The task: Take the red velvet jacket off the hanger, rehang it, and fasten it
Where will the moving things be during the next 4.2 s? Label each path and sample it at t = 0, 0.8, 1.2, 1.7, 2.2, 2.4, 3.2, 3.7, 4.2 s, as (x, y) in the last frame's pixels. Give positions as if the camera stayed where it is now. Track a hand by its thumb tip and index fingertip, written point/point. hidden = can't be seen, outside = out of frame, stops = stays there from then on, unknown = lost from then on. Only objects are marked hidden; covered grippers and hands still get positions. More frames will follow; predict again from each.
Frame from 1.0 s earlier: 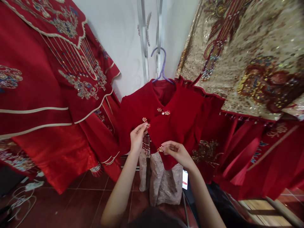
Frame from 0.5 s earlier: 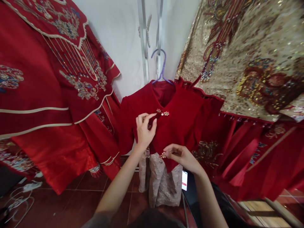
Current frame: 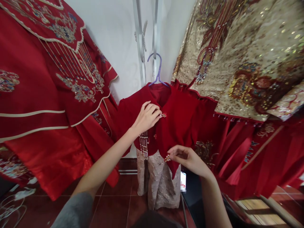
red velvet jacket: (159, 125) (159, 126) (158, 127) (148, 108) (121, 130) (120, 129) (117, 133) (131, 137) (125, 133)
pale pink brocade dress: (161, 179) (161, 179) (161, 179) (161, 179) (159, 156) (159, 157) (160, 159) (165, 157) (163, 159)
left hand: (161, 116)/(161, 114) (161, 113)/(160, 112) (149, 107)/(150, 95) (124, 93)/(124, 94) (131, 110)/(127, 93) (121, 105)/(126, 98) (120, 108)/(121, 108) (127, 103)/(132, 101) (125, 103)/(131, 101)
right hand: (170, 156)/(168, 154) (171, 145)/(168, 144) (160, 111)/(165, 104) (176, 94)/(190, 84) (182, 99)/(186, 100) (181, 98)/(186, 99) (184, 99)/(186, 100) (192, 99)/(191, 100) (192, 99)/(190, 99)

